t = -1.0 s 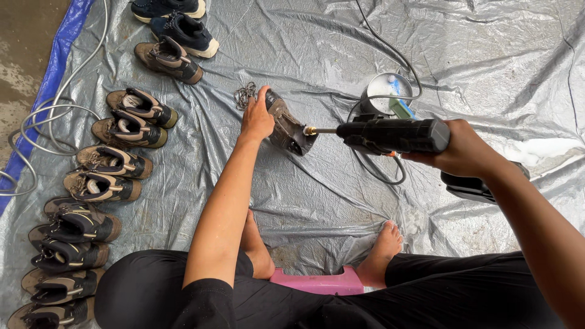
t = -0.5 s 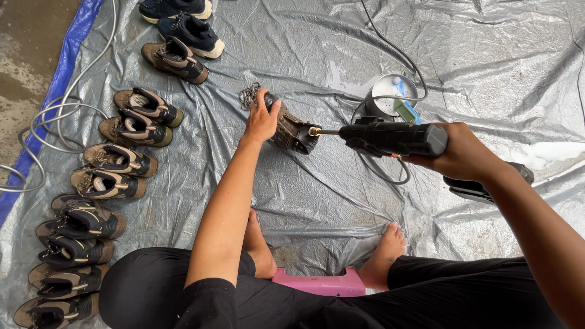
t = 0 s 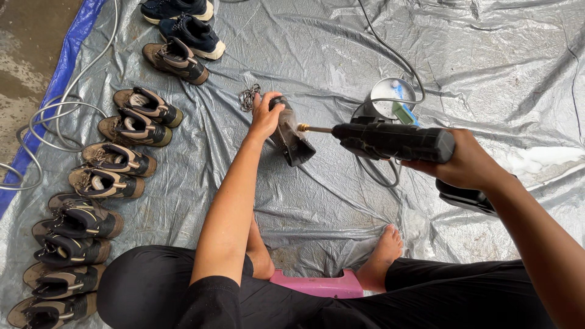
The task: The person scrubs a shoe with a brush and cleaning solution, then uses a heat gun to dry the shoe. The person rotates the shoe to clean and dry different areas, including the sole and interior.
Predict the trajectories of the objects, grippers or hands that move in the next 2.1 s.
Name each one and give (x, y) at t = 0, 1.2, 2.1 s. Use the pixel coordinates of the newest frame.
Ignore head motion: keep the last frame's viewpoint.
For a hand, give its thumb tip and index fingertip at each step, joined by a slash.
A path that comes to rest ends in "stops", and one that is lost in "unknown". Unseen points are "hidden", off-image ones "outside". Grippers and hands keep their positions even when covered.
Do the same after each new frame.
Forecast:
brown hiking shoe: (289, 133) (274, 139) (285, 139)
black cordless pressure washer gun: (398, 143) (481, 100) (490, 171)
left hand: (281, 106)/(282, 96) (276, 125)/(266, 117) (280, 127)/(269, 121)
right hand: (408, 166)/(415, 156) (479, 120)/(491, 126) (488, 177)/(468, 185)

